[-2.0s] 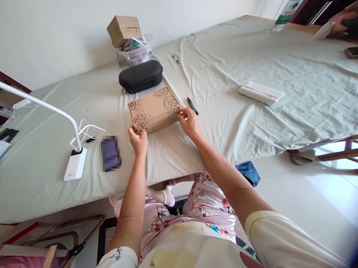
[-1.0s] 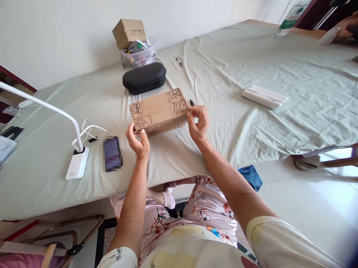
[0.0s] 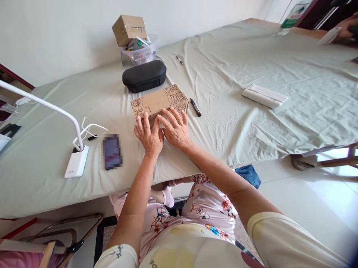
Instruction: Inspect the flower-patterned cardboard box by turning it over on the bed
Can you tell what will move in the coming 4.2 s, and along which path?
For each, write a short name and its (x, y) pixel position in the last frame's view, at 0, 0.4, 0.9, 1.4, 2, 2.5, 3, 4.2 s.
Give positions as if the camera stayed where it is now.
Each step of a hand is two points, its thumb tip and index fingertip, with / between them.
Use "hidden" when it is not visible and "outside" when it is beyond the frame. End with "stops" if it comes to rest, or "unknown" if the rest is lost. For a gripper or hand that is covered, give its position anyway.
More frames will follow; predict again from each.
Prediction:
flower-patterned cardboard box: (159, 106) (159, 107) (159, 107) (149, 106) (157, 100) (161, 99) (172, 96) (148, 115)
left hand: (160, 128)/(157, 117) (159, 128)/(156, 117) (155, 127)/(153, 118) (141, 127)/(132, 119) (149, 130)/(141, 123) (158, 130)/(149, 121) (167, 135)/(160, 122) (125, 130)/(119, 126)
right hand: (163, 126)/(156, 116) (178, 117)/(177, 101) (178, 119)/(183, 102) (175, 121)/(175, 107) (174, 119)/(180, 99) (174, 124)/(176, 109) (183, 118)/(190, 101) (171, 123)/(162, 114)

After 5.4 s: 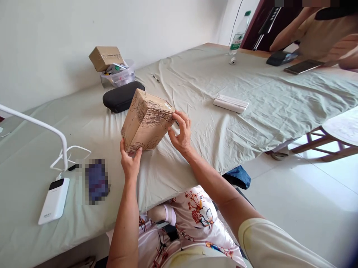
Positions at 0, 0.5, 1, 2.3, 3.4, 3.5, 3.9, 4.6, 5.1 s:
flower-patterned cardboard box: (147, 121) (130, 124) (136, 109) (134, 125) (133, 128) (135, 128) (138, 133) (130, 125) (133, 126)
left hand: (140, 147)/(122, 138) (142, 153)/(133, 145) (137, 151)/(130, 144) (149, 149)/(117, 137) (137, 147)/(139, 136) (139, 147)/(142, 139) (148, 150)/(155, 153) (116, 148)/(110, 146) (116, 143)/(112, 140)
right hand: (171, 126)/(171, 112) (155, 140)/(154, 122) (159, 136)/(159, 123) (150, 151)/(146, 151) (159, 133)/(160, 115) (159, 134)/(161, 114) (165, 127)/(164, 113) (157, 135)/(158, 123) (156, 133)/(158, 117)

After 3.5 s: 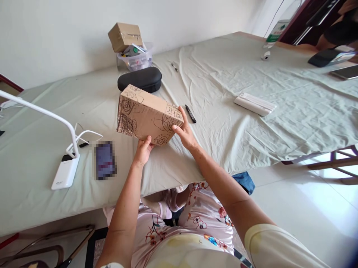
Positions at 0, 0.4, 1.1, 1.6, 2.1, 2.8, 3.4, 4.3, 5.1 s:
left hand: (151, 135)/(154, 128) (159, 139)/(164, 144) (127, 133)/(121, 130) (127, 128)/(123, 125) (138, 141)/(133, 133) (136, 140)/(120, 128) (156, 134)/(146, 120) (155, 131)/(147, 123) (156, 136)/(146, 125)
right hand: (173, 125)/(177, 104) (181, 118)/(181, 104) (169, 126)/(171, 113) (170, 123)/(173, 107) (173, 131)/(172, 118) (168, 127)/(179, 108) (163, 130)/(162, 115) (153, 150)/(145, 140) (165, 132)/(167, 112)

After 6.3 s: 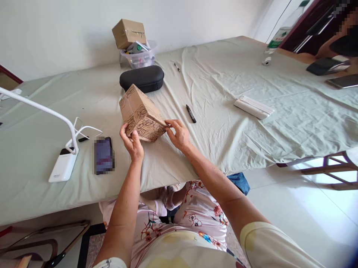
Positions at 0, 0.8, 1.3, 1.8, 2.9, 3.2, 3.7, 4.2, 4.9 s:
flower-patterned cardboard box: (142, 115) (150, 112) (153, 113) (154, 113) (154, 115) (155, 115) (155, 114) (151, 114) (154, 117)
left hand: (134, 131)/(126, 124) (133, 129)/(130, 124) (145, 132)/(131, 121) (157, 133)/(148, 124) (139, 133)/(132, 124) (140, 134)/(135, 127) (142, 137)/(136, 127) (135, 132)/(129, 126) (138, 132)/(127, 122)
right hand: (167, 127)/(164, 122) (169, 126)/(166, 120) (158, 140)/(152, 136) (158, 140)/(152, 130) (176, 123)/(177, 113) (175, 126)/(175, 120) (174, 128)/(175, 127) (172, 122)/(175, 122) (176, 122)/(174, 116)

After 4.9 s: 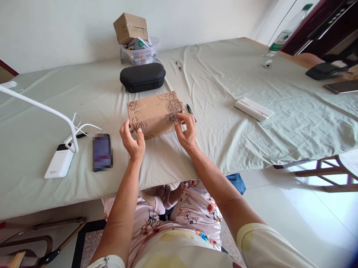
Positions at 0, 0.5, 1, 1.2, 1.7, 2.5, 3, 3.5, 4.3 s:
flower-patterned cardboard box: (155, 115) (155, 112) (156, 112) (155, 113) (150, 112) (150, 113) (150, 113) (150, 113) (149, 110)
left hand: (138, 129)/(127, 119) (152, 130)/(148, 120) (155, 130)/(151, 119) (154, 131)/(151, 119) (147, 130)/(141, 117) (144, 130)/(128, 116) (142, 134)/(125, 122) (143, 133)/(125, 122) (144, 128)/(124, 120)
right hand: (176, 121)/(175, 114) (157, 130)/(156, 116) (155, 131)/(156, 115) (169, 121)/(172, 107) (171, 127)/(176, 109) (170, 130)/(172, 113) (170, 130)/(172, 113) (170, 128)/(173, 113) (166, 125)/(176, 107)

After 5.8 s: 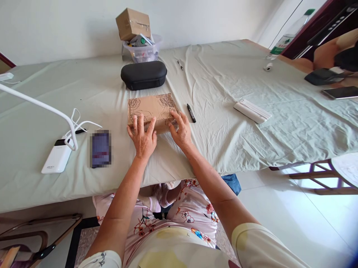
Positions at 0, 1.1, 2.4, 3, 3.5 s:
flower-patterned cardboard box: (152, 114) (153, 114) (152, 106) (137, 102) (137, 104)
left hand: (154, 132)/(154, 118) (136, 123)/(134, 122) (128, 122)/(117, 119) (142, 125)/(118, 115) (152, 128)/(120, 115)
right hand: (171, 123)/(170, 112) (173, 120)/(171, 112) (175, 118)/(174, 113) (161, 130)/(159, 121) (155, 139)/(150, 133)

